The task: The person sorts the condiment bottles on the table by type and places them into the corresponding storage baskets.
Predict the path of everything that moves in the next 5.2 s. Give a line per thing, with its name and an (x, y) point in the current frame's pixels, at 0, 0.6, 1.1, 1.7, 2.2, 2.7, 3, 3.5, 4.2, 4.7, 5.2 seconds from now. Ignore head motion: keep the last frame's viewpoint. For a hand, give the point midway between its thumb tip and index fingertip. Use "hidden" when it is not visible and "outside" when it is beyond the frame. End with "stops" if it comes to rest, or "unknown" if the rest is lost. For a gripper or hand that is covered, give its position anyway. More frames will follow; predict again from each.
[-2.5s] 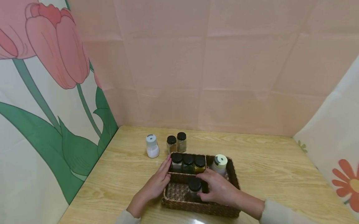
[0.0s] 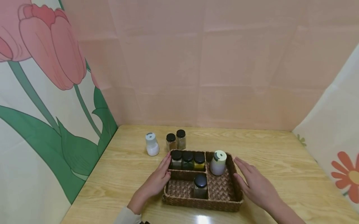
left hand: (180, 163) (180, 163) (180, 163) (180, 162) (180, 162) (179, 161) (176, 158) (167, 151) (158, 142) (159, 141) (161, 140)

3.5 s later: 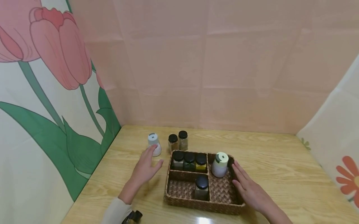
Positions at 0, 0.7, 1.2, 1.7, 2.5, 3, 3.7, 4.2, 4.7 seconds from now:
white shaker with pale blue lid: (154, 144) (154, 144) (154, 145) (154, 145) (154, 145) (155, 145) (154, 143) (157, 141) (164, 141)
left hand: (169, 152) (160, 143) (161, 142) (163, 141) (164, 142) (164, 142) (164, 140) (168, 139) (176, 138)

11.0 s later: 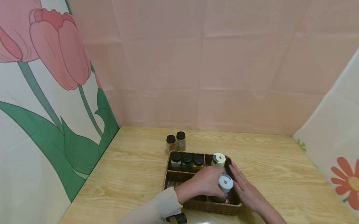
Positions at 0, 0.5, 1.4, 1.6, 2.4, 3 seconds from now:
left hand: (234, 188) (235, 189) (234, 188) (234, 188) (230, 171) (208, 151)

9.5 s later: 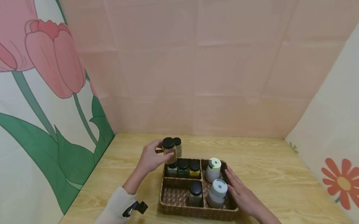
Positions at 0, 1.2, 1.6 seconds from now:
black-lidded jar of brown spice: (170, 151) (175, 167) (176, 171)
left hand: (181, 149) (187, 166) (188, 170)

